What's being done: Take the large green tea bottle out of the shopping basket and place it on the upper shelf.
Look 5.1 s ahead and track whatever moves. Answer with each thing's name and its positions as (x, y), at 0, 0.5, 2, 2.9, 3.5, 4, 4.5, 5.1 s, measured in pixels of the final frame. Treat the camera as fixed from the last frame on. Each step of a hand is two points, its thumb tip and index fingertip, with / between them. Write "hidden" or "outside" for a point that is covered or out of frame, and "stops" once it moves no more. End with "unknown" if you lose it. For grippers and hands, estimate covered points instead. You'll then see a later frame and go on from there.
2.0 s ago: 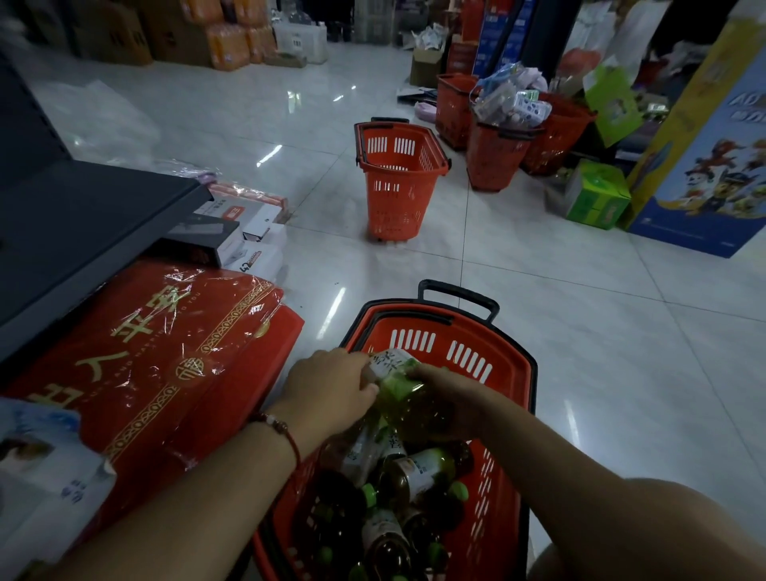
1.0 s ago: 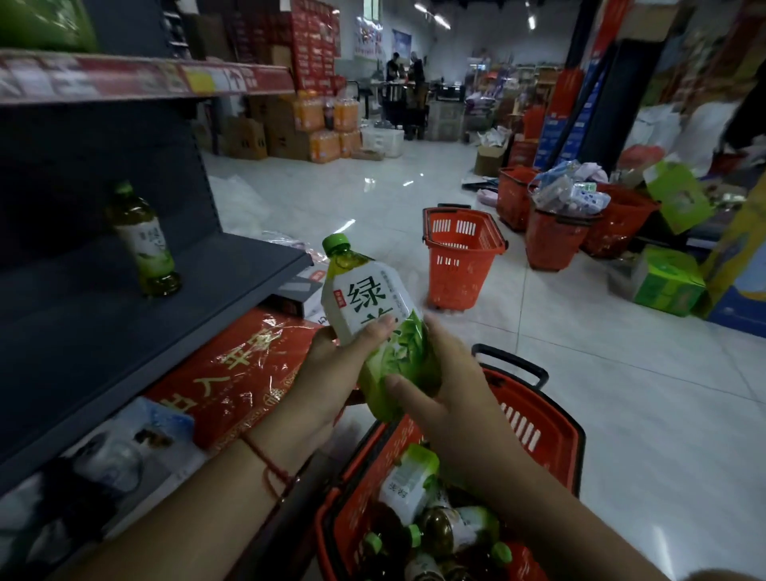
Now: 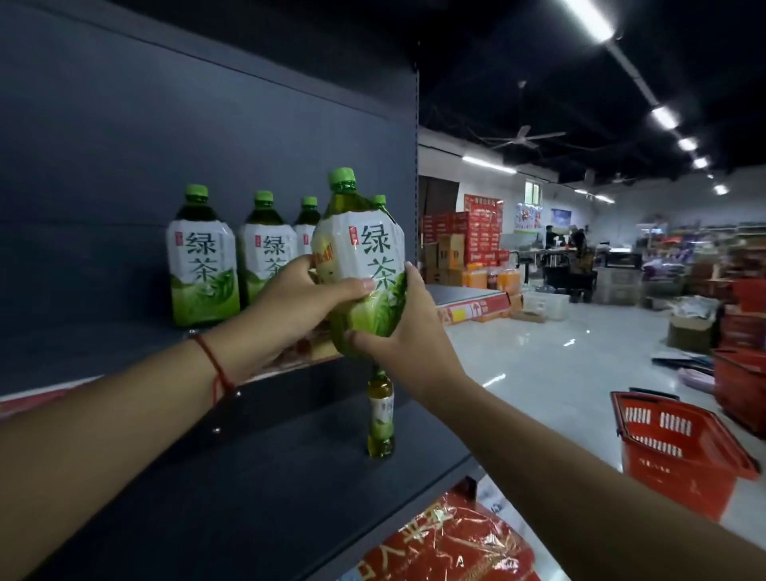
large green tea bottle: (359, 266) (336, 253) stops
left hand: (375, 279)/(356, 263) (345, 269)/(329, 244) (541, 566)/(522, 494) outside outside outside outside outside
right hand: (342, 338)/(394, 265) (312, 305)/(359, 270) outside/(569, 509) outside outside outside outside outside

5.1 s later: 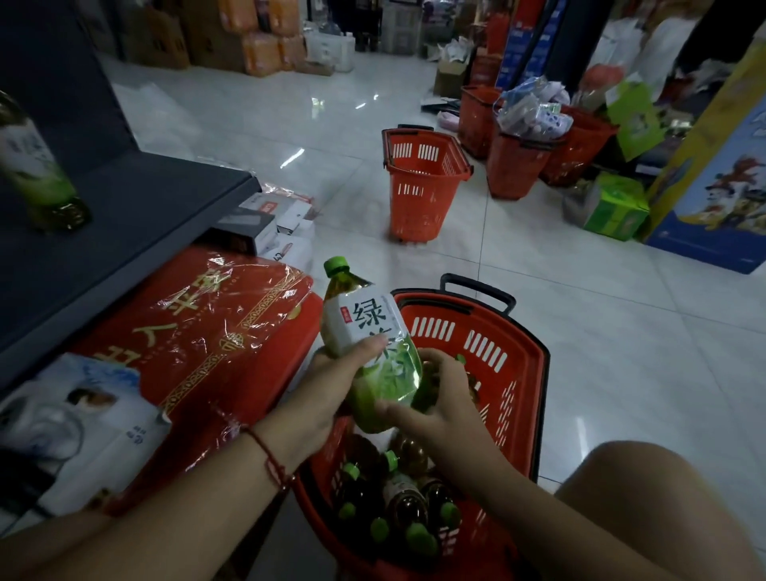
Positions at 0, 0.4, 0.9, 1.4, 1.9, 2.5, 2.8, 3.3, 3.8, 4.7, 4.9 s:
large green tea bottle: (371, 347) (376, 349) (246, 263) hidden hidden hidden hidden hidden hidden hidden hidden
large green tea bottle: (381, 421) (381, 421) (381, 421) (381, 421) (381, 421) (381, 421) (381, 421) (381, 421) (381, 421) (381, 421) (383, 404)
left hand: (388, 340)/(381, 337) (404, 374)/(363, 321) (300, 316)/(251, 217) unknown
right hand: (372, 410)/(407, 352) (364, 424)/(388, 347) (273, 377)/(292, 264) unknown

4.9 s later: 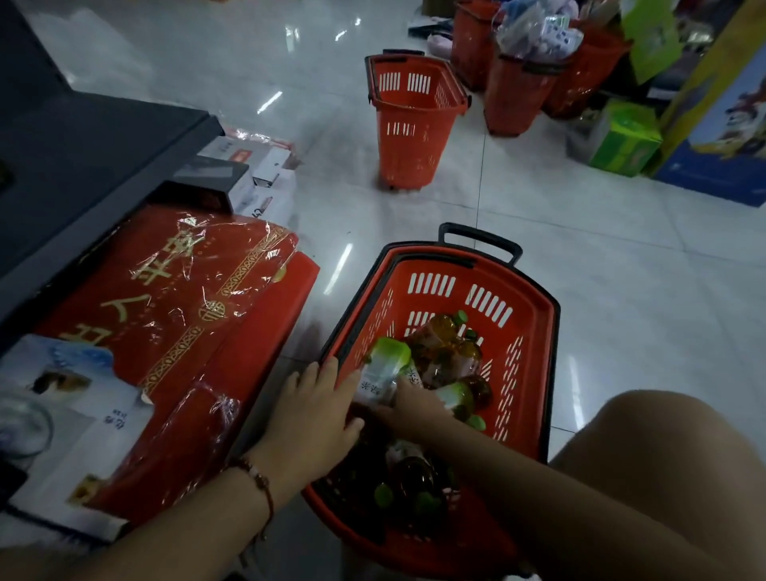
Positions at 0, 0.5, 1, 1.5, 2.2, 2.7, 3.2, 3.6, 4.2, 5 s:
large green tea bottle: (381, 375) (380, 371) (380, 380) (399, 371) (360, 343) (279, 395) hidden hidden hidden hidden
left hand: (368, 411)/(361, 353) (367, 391)/(358, 335) (368, 383)/(361, 326) (365, 393)/(363, 353) (359, 338)/(350, 319) (287, 404)/(273, 345) unknown
right hand: (370, 406)/(390, 390) (369, 358)/(410, 351) (376, 353)/(402, 351) (423, 336)/(436, 338) (423, 357)/(361, 415) (281, 481)/(297, 366) unknown

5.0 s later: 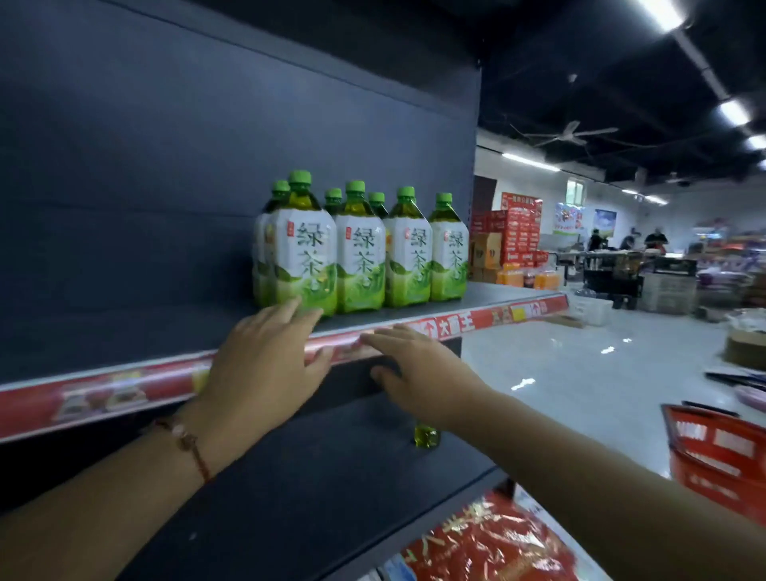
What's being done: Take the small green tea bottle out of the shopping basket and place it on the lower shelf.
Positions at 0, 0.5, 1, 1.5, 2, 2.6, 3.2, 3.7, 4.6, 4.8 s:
small green tea bottle: outside outside outside outside outside outside outside outside (377, 476) (377, 473)
small green tea bottle: outside outside outside outside outside outside outside outside (431, 434) (409, 425)
left hand: (331, 347)/(322, 309) outside outside outside outside outside outside outside (397, 459)/(373, 457) (392, 455)/(373, 450)
right hand: (376, 364)/(361, 327) outside outside outside outside outside outside outside (426, 453)/(433, 438) (411, 445)/(416, 426)

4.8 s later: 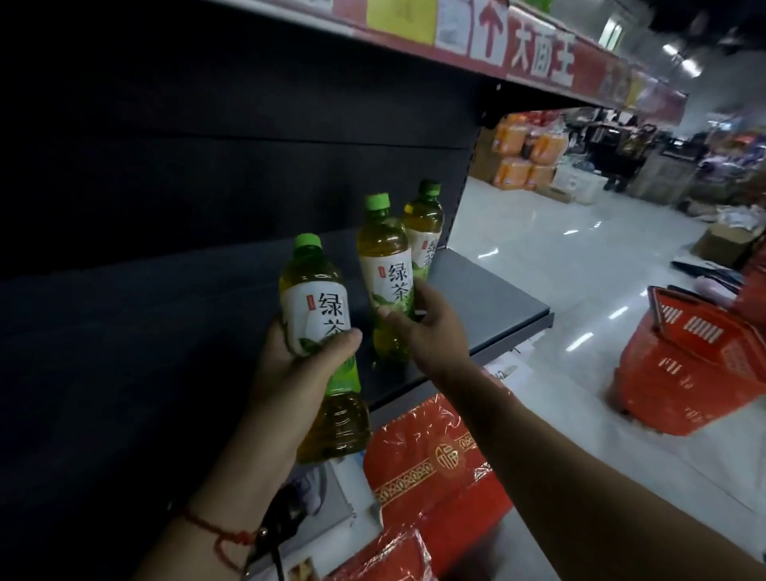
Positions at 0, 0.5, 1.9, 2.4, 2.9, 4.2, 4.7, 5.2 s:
small green tea bottle: (323, 347) (327, 337) (364, 286) (349, 259) stops
small green tea bottle: (387, 278) (388, 255) stops
left hand: (353, 323)/(322, 309) (365, 312)/(327, 298) (350, 374)/(334, 308) (336, 412)/(317, 348) (367, 420)/(352, 350) outside outside outside
right hand: (384, 306)/(396, 280) (378, 281)/(398, 264) (329, 355)/(353, 321) (319, 313)/(358, 295) (344, 337)/(371, 304) outside outside outside

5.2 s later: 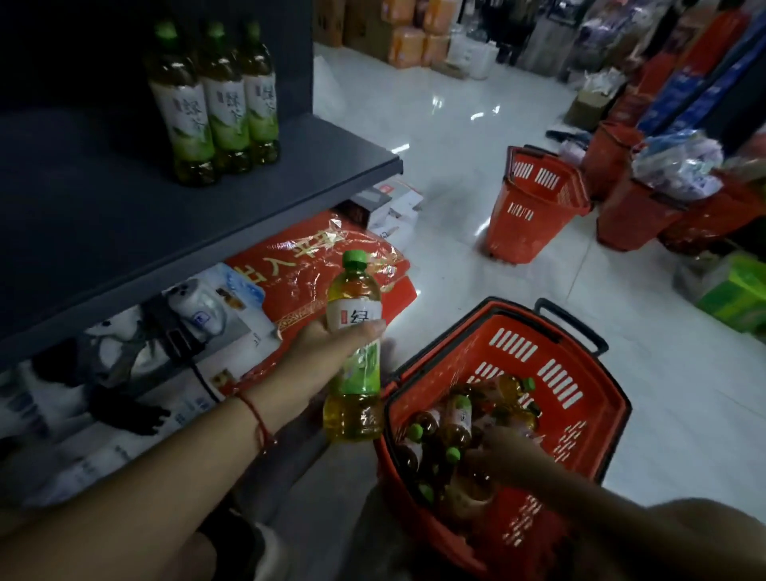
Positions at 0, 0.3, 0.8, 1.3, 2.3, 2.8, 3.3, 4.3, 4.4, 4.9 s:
small green tea bottle: (354, 347) (310, 374) (150, 372) (59, 285) (63, 221) (64, 191) (111, 214) (91, 143) (87, 138) (79, 130)
small green tea bottle: (472, 485) (421, 402) (227, 302) (135, 247) (135, 118) (124, 109) (110, 106) stops
left hand: (384, 326)/(372, 333) (302, 318)/(320, 341) (146, 299)/(222, 326) (3, 202)/(32, 220) unknown
right hand: (465, 455)/(476, 463) (449, 323)/(455, 345) (194, 320)/(219, 307) (147, 269)/(155, 274) (126, 177)/(155, 142) (125, 163)/(153, 143) (101, 282)/(120, 249) (70, 215)/(109, 173) (69, 210)/(116, 171) (59, 192)/(117, 159)

